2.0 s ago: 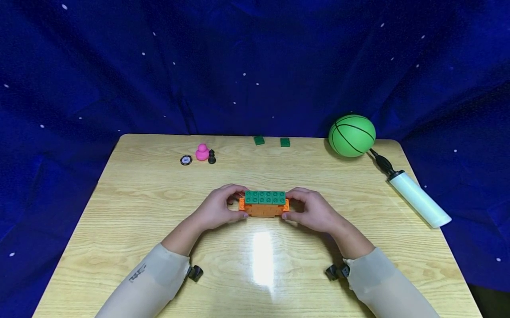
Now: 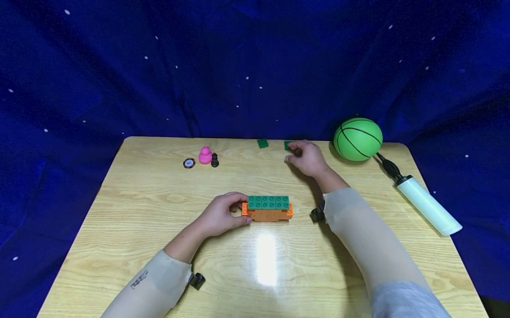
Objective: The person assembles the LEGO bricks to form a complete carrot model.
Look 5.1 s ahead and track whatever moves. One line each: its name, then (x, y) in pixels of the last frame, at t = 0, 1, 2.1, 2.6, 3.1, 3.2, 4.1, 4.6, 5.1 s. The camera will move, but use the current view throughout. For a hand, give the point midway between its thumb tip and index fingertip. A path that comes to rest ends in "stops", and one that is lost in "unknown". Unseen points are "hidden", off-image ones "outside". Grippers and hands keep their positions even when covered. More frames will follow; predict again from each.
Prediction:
small green square LEGO brick: (288, 146) (288, 149) (290, 165) (291, 177) (294, 189) (294, 191) (291, 203) stops
right hand: (289, 152) (290, 148) (290, 165) (293, 177) (295, 189) (295, 191) (290, 201) stops

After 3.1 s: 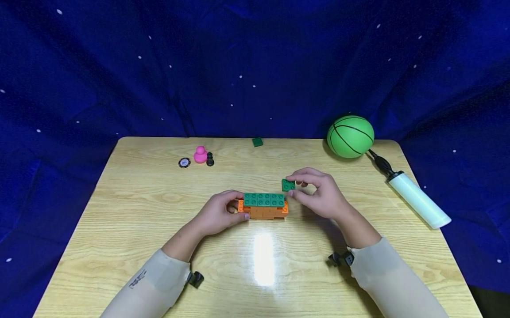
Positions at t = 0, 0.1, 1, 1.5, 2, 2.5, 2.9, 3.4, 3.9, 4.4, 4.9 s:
small green square LEGO brick: (288, 185) (288, 187) (285, 199) stops
left hand: (252, 205) (252, 205) (252, 205) (252, 205) (252, 206) (252, 206) (252, 205) (252, 206) (245, 205) (240, 189) (243, 176)
right hand: (290, 186) (290, 188) (285, 197) (285, 198) (286, 198) (283, 198) (282, 200) (283, 210) stops

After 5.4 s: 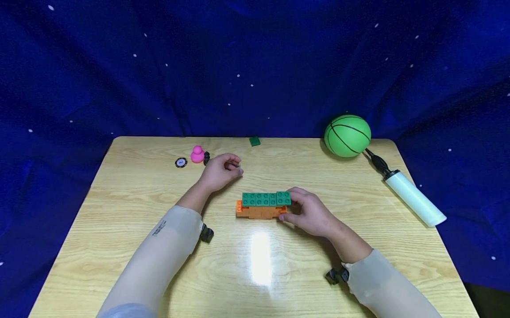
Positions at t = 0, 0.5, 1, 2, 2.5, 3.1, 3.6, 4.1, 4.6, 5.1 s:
small green square LEGO brick: (254, 141) (254, 141) (254, 141) (256, 145) (254, 152) (251, 163) (247, 168) (242, 180) (241, 196) (242, 199)
left hand: (245, 165) (248, 155) (252, 147) (258, 147) (256, 153) (255, 163) (251, 168) (247, 180) (247, 195) (248, 197)

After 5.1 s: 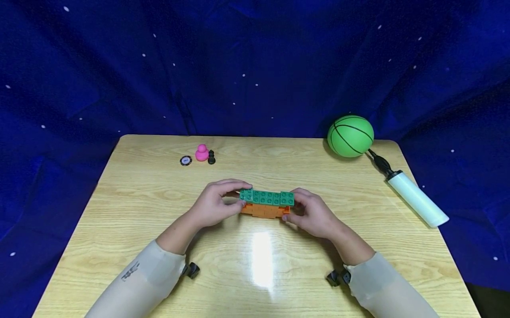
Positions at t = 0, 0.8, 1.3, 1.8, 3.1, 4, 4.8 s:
small green square LEGO brick: (287, 198) (287, 198) (287, 198) (288, 198) (287, 198) (285, 179) (284, 176)
small green square LEGO brick: (246, 195) (246, 196) (246, 197) (246, 196) (246, 195) (247, 178) (248, 174)

